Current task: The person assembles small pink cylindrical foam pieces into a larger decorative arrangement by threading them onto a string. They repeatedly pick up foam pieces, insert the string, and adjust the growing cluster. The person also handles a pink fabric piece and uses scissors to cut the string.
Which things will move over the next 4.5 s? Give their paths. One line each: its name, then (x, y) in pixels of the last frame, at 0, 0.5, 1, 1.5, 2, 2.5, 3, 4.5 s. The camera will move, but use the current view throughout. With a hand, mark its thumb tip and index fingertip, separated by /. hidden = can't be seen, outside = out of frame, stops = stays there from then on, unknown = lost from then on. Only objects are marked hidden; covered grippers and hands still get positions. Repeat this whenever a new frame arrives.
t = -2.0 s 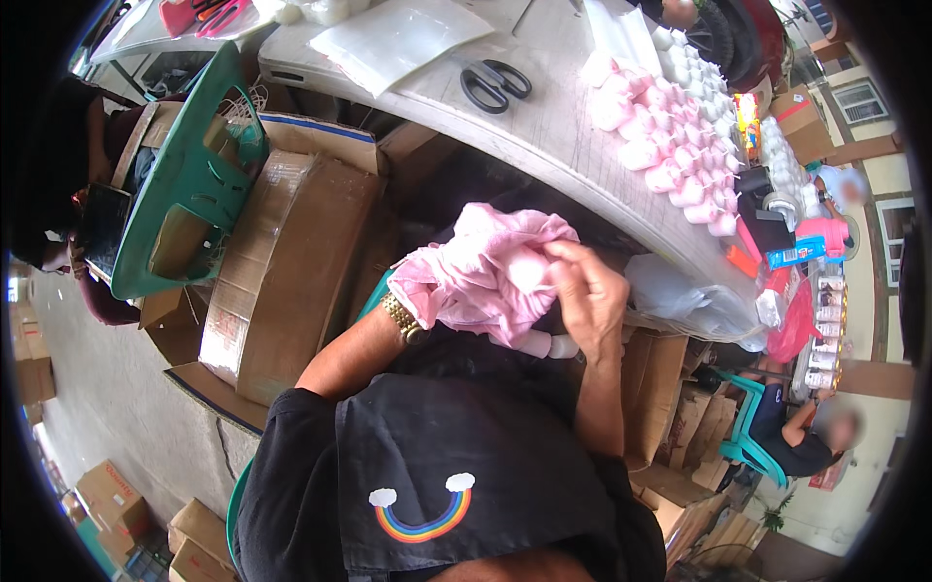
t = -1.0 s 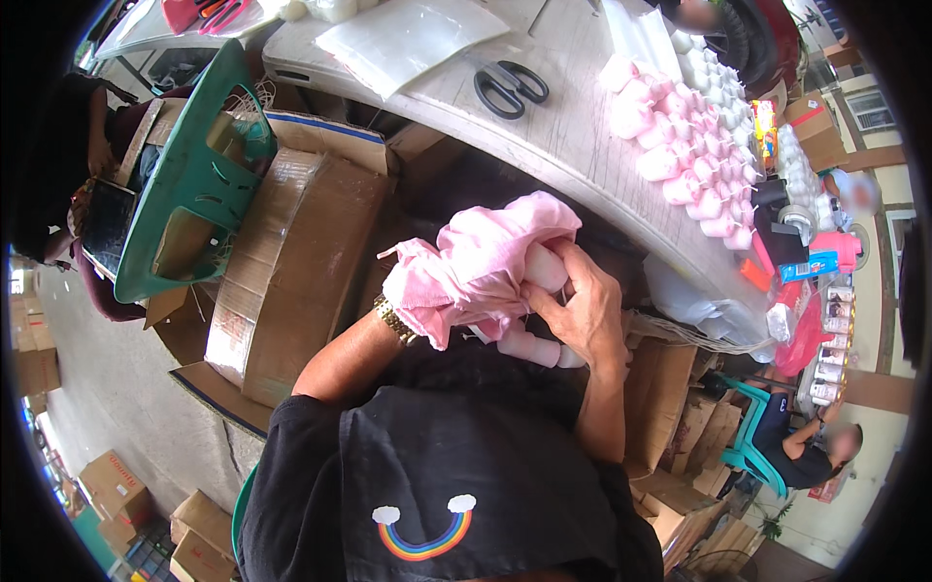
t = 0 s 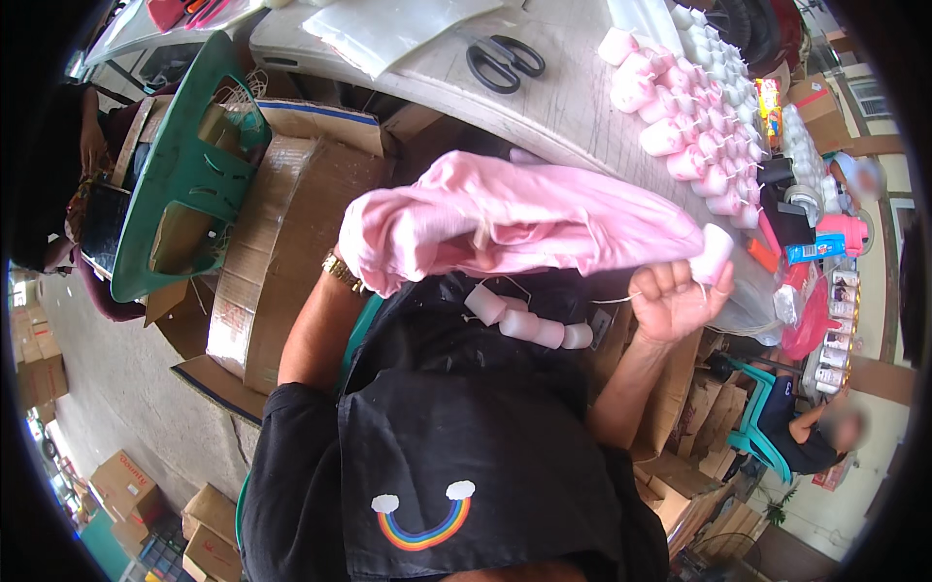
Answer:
pink cloth: (517, 221) (544, 208) (508, 181) (441, 215) (462, 266) (464, 258) (488, 261) (504, 255)
small pink cylinder: (711, 253) (744, 273) (691, 318) (495, 340) (565, 291) (586, 272) (539, 257) (516, 229)
white string: (612, 301) (631, 304) hidden hidden hidden hidden hidden hidden
left hand: (455, 257)/(473, 220) (405, 180)/(459, 117) (361, 95)/(336, 72) (449, 191)/(469, 157) (454, 266)/(462, 226) (470, 244)/(475, 194) (513, 287)/(530, 227) (522, 208)/(530, 199)
right hand: (736, 265)/(698, 283) (763, 288)/(741, 263) (711, 332)/(671, 322) (490, 377)/(483, 328) (555, 312)/(549, 283) (572, 287)/(572, 264) (534, 284)/(562, 210) (566, 212)/(573, 193)

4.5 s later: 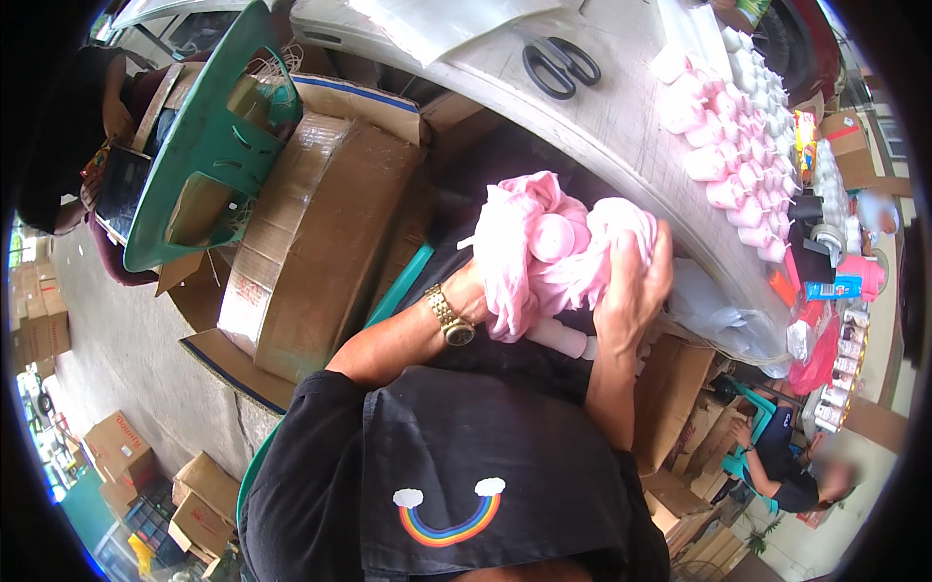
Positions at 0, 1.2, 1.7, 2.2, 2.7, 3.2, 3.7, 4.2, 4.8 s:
small pink cylinder: (553, 237) (627, 277) (608, 240) (631, 330) (799, 500) (683, 363) (584, 276) (577, 223) (606, 237)
white string: hidden hidden hidden (704, 363) (696, 395) (653, 351) (607, 307) (605, 293) (634, 213)
left hand: (562, 217)/(570, 208) (540, 239)/(532, 217) (615, 276)/(629, 217) (625, 356)/(613, 348) (760, 487)/(780, 459) (642, 313)/(662, 267) (613, 250)/(598, 277) (568, 193)/(601, 205) (580, 192)/(616, 211)
right hand: (608, 228)/(615, 210) (649, 277)/(629, 241) (677, 250)/(638, 223) unknown

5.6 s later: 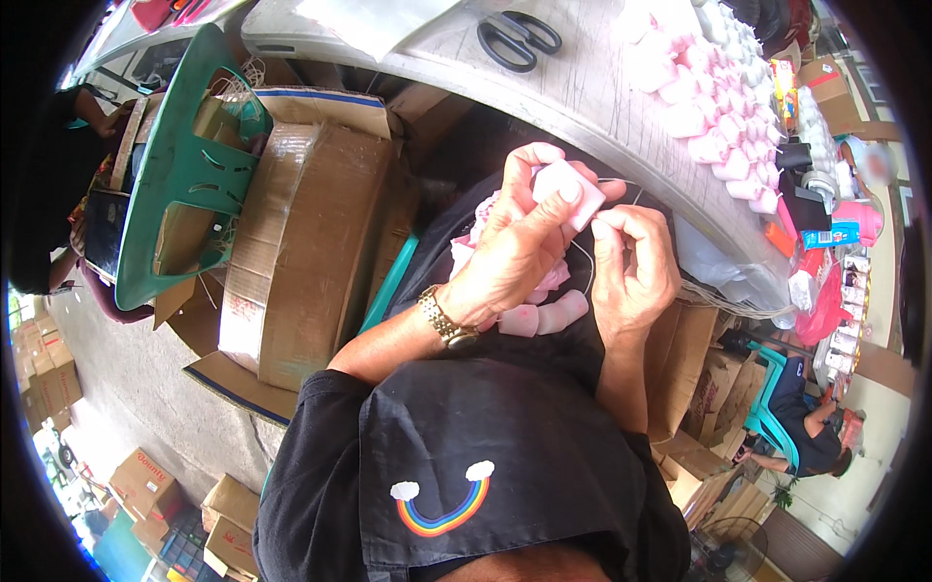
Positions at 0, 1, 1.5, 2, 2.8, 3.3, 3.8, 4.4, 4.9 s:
left hand: (561, 189)/(566, 154) (578, 202)/(558, 136) (570, 194)/(565, 139) (570, 189)/(563, 138) (584, 207)/(573, 153) (597, 217)/(579, 150) (598, 222)/(583, 154) (585, 208)/(572, 146) (591, 217)/(574, 144)

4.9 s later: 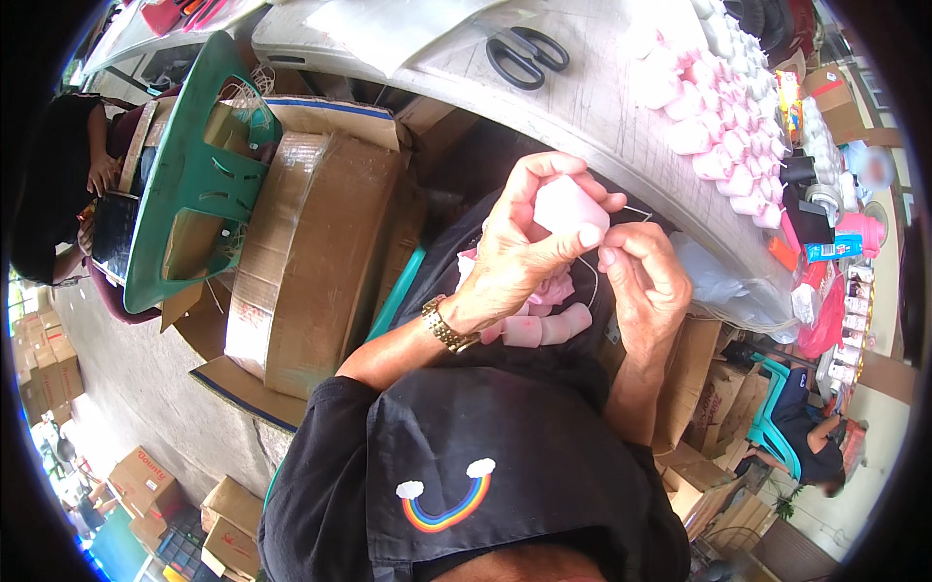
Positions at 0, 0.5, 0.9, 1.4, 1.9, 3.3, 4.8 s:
pink cloth: (532, 288) (532, 288) (532, 288) (532, 288) (532, 288) (511, 241) (539, 238)
small pink cylinder: (569, 210) (578, 219) (575, 248) (530, 313) (583, 305) (559, 258) (559, 258)
white string: (591, 272) (595, 279) (566, 226) (696, 382) hidden (555, 323) (606, 364)
left hand: (596, 237)/(581, 163) (611, 252)/(580, 153) (601, 274)/(591, 149) (546, 332)/(563, 306) (601, 331)/(633, 295) (488, 211)/(478, 210) (475, 141)/(534, 148)
right hand: (605, 243)/(610, 238) (605, 249)/(624, 230) (591, 241)/(596, 223) unknown

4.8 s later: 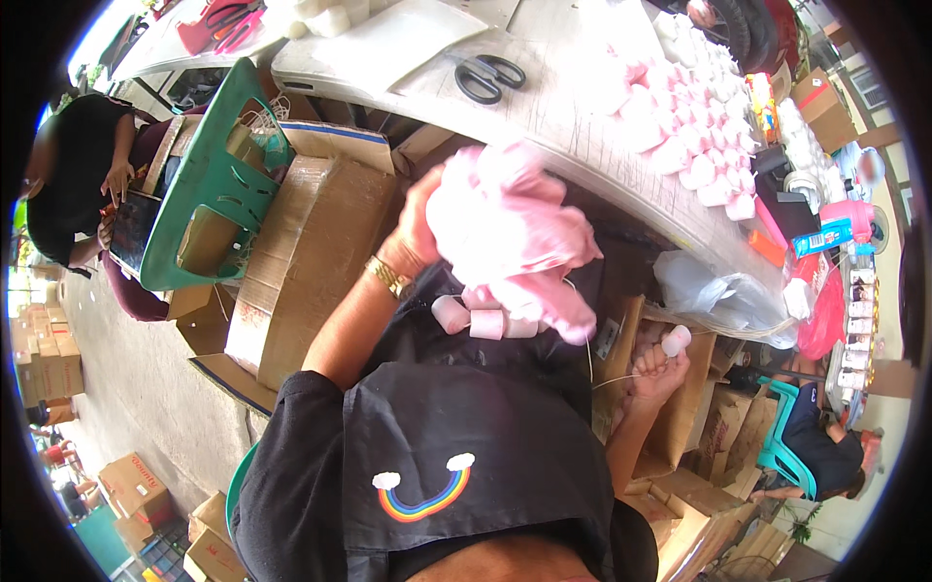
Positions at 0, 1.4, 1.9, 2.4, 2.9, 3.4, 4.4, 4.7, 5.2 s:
pink cloth: (510, 240) (510, 184) (501, 143) (482, 178) (319, 139) (412, 148) (458, 185) (403, 187) (414, 180)
small pink cylinder: (676, 340) (633, 281) (627, 270) (622, 257) (619, 259) (569, 172) (566, 159) (600, 167) (499, 176)
white string: (594, 378) (576, 352) (572, 352) (554, 357) (555, 360) (531, 313) (525, 255) (536, 255) (487, 258)
left hand: (448, 152)/(499, 157) (513, 155)/(505, 57) (470, 185)/(499, 161) (461, 148)/(511, 124) (288, 43)/(292, 46) (396, 13)/(483, 28) (506, 105)/(485, 87) (420, 147)/(394, 154) (400, 141)/(434, 115)
right hand: (684, 347)/(668, 337) (645, 297)/(619, 277) (643, 285)/(607, 265) (642, 273)/(600, 254) (641, 271)/(600, 253) (591, 180)/(547, 163) (595, 169)/(557, 152) (623, 177)/(584, 148) (541, 166)/(495, 172)

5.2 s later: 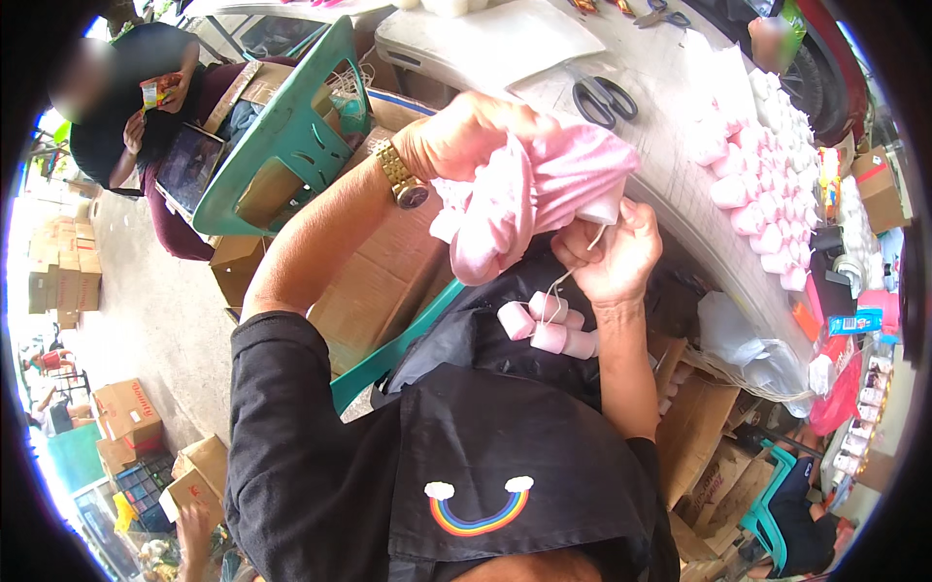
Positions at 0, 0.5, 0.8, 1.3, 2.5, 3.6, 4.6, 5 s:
pink cloth: (524, 189) (584, 175) (588, 188) (506, 225) (474, 239) (580, 266) (560, 260) (539, 255)
small pink cylinder: (601, 204) (761, 222) (779, 245) (571, 259) (542, 207) (572, 223) (530, 202) hidden
white string: (565, 276) (634, 294) (645, 299) (561, 354) hidden hidden (598, 368) (588, 366)
left hand: (526, 149)/(560, 132) (511, 149)/(534, 162) (493, 123)/(506, 111) (578, 210)/(578, 205) (530, 253)/(552, 195) (580, 188)/(598, 198) (561, 257)/(585, 212) (597, 257)/(591, 226)
right hand: (641, 204)/(599, 199) (780, 237)/(748, 201) (805, 274)/(780, 226) (575, 261)/(563, 236) (532, 236)/(558, 193) (645, 308)/(655, 271) (693, 317)/(699, 285) (577, 245)/(608, 213)

